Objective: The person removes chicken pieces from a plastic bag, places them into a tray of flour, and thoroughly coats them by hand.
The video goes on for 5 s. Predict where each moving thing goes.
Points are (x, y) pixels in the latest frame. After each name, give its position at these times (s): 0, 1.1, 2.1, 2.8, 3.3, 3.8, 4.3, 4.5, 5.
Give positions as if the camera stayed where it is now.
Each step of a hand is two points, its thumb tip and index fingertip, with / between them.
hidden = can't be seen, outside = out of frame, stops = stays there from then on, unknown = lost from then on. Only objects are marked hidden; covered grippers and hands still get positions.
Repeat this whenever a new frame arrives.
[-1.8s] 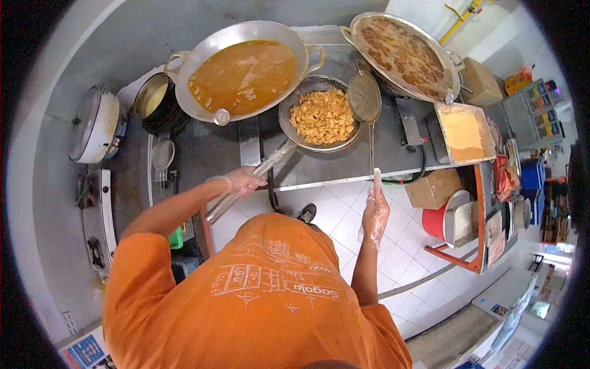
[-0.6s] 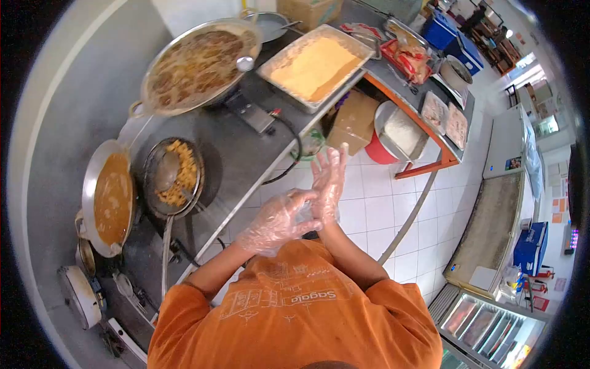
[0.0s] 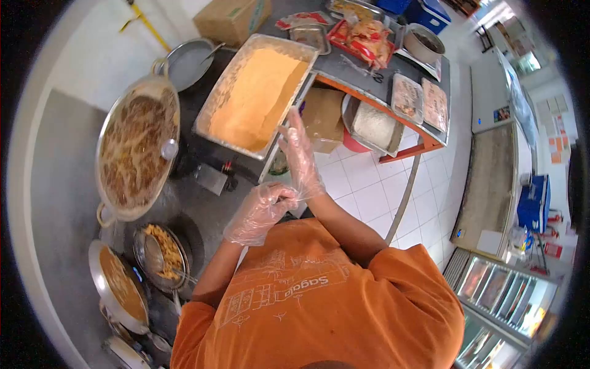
clear plastic chicken bag with red print: (371, 35) (366, 21) outside (349, 3) (363, 11) (360, 10) (365, 12) (363, 10) (360, 19)
left hand: (295, 202)/(292, 198) (276, 94)/(269, 99) (269, 84)/(264, 87) (348, 17)/(346, 11) (364, 17)/(362, 23) (370, 15)/(367, 22) outside/(367, 1) outside/(365, 1) (350, 29)/(344, 25)
right hand: (294, 130)/(293, 112) (346, 21)/(348, 17) outside outside (367, 30)/(371, 26) (369, 22)/(370, 20) (366, 12)/(368, 12) (359, 9)/(361, 6) (360, 15)/(364, 14)

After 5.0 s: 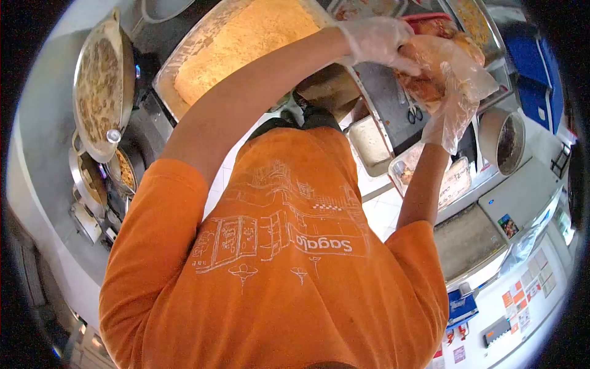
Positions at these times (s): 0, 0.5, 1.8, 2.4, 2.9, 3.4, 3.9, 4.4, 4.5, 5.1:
clear plastic chicken bag with red print: (441, 70) (443, 107) (438, 10) (440, 18) (444, 43) (455, 21) outside (385, 7) (388, 8) (384, 11)
left hand: (413, 64)/(416, 44) (257, 109)/(259, 97) (397, 1)/outside (423, 5)/outside (417, 12)/(432, 5) outside (417, 17)/(414, 5) outside (263, 14)/(261, 9) (167, 113)/(176, 103)
right hand: (448, 67)/(460, 64) (463, 103)/(482, 100) (432, 8)/(450, 1) (448, 14)/(449, 13) (446, 53)/(454, 52) (465, 36)/(465, 20) (429, 7)/outside (390, 19)/(402, 7) (383, 17)/(404, 2) (374, 8)/outside

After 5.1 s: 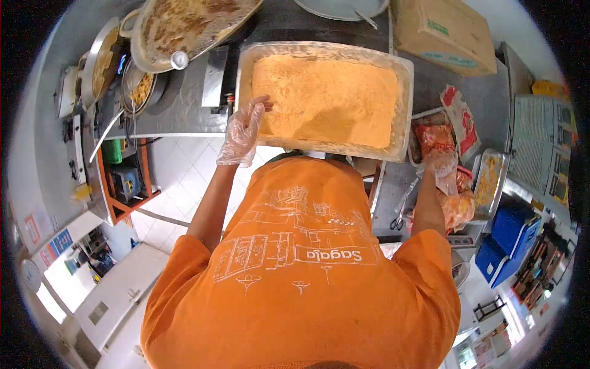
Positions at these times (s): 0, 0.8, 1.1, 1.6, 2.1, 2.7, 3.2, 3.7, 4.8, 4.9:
clear plastic chicken bag with red print: (438, 149) (436, 154) (434, 157) hidden hidden hidden hidden (333, 132) (442, 156) (445, 153)
small raw chicken piece: hidden hidden hidden (383, 137) (311, 136) (293, 140) (310, 137) (322, 130) (326, 94) (326, 94)
left hand: (262, 105)/(269, 99) (207, 124)/(216, 114) (165, 144)/(176, 135) (119, 135)/(121, 136) (128, 131)/(126, 128) (122, 130)/(121, 127) (122, 128)/(122, 128) (126, 152)/(125, 150) (225, 123)/(224, 107) (242, 115)/(242, 100)
right hand: (435, 143)/(448, 143) (430, 142)/(439, 141) (429, 141)/(436, 139) (359, 124)/(367, 118) (270, 127)/(285, 120) (246, 131)/(264, 121) (273, 137)/(286, 130) (282, 134)/(292, 122) (437, 162)/(444, 163) (441, 160)/(450, 159)

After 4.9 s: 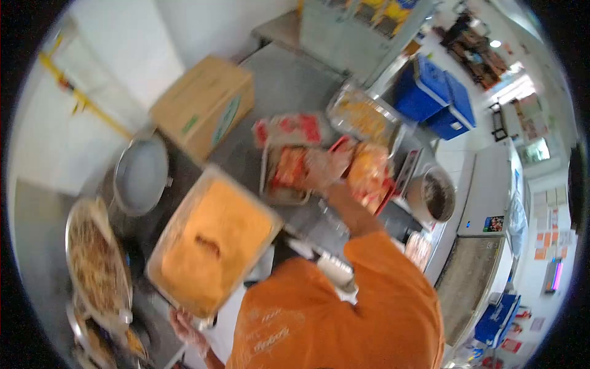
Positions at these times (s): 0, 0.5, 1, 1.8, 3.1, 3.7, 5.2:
clear plastic chicken bag with red print: (302, 168) (298, 165) (296, 162) (292, 156) (288, 160) (288, 160) (302, 172)
handful of raw chicken pieces: hidden hidden hidden (297, 161) (207, 238) (212, 244) (212, 244)
left hand: (179, 315)/(172, 307) (183, 291)/(175, 278) (193, 294)/(183, 278) (186, 299)/(181, 290) (188, 241)/(189, 238) (180, 260)/(187, 259) (192, 239)/(196, 233)
right hand: (310, 171)/(314, 161) (299, 173)/(301, 158) (291, 172)/(294, 161) (303, 161)/(298, 151) (204, 236)/(195, 230) (203, 228)/(197, 222) (296, 180)/(298, 178)

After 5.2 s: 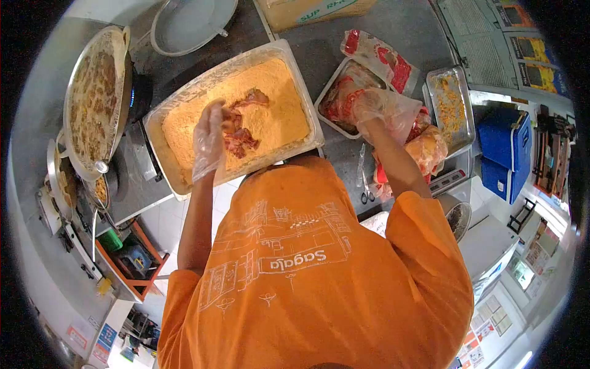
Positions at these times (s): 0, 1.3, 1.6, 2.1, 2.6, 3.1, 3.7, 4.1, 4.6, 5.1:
clear plastic chicken bag with red print: (367, 106) (387, 105) (364, 117) (336, 98) (360, 115) (349, 112) (365, 105) stops
clump of raw chicken pieces: hidden (403, 119) (410, 120) (351, 79) (215, 119) stops
raw chicken piece: hidden hidden hidden hidden hidden hidden hidden (270, 103) (246, 107) (246, 107)
left hand: (218, 109)/(226, 104) (356, 78)/(351, 81) (338, 89)/(333, 83) (349, 78)/(357, 81) (209, 134)/(202, 124) (197, 148)/(194, 141) (201, 135)/(199, 127) (213, 125)/(209, 116) (203, 134)/(200, 126) (212, 132)/(208, 120)
right hand: (356, 109)/(358, 107) (411, 118)/(417, 116) (428, 118)/(424, 111) (367, 84)/(371, 71) (246, 116)/(239, 110) (356, 112)/(358, 104) (387, 106)/(386, 104) (312, 114)/(310, 100) (418, 131)/(425, 120) (412, 126)/(417, 118)

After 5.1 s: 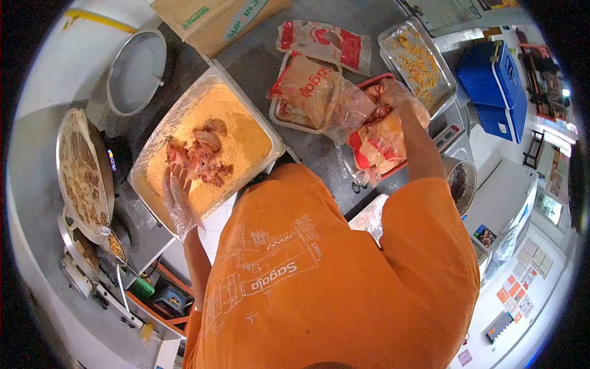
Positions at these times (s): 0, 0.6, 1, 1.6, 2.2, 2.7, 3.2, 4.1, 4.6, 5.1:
clear plastic bag of chicken: (380, 100) (380, 71) (317, 106) (321, 95) (325, 88) (326, 98) (302, 96) (320, 104) (292, 100) (310, 101)
left hand: (172, 179)/(169, 167) (205, 137)/(199, 118) (295, 99)/(298, 81) (308, 99)/(304, 82) (328, 103)/(324, 95) (296, 69)/(300, 82) (311, 58)/(298, 61) (330, 108)/(324, 96) (278, 92)/(266, 79) (294, 90)/(296, 69)
right hand: (382, 97)/(386, 87) (385, 106)/(379, 93) (333, 115)/(322, 108) (331, 87)/(326, 95) (355, 69)/(331, 75) (333, 90)/(330, 89) (296, 120)/(293, 110) (315, 95)/(310, 85) (321, 139)/(331, 126) (331, 96)/(322, 82)

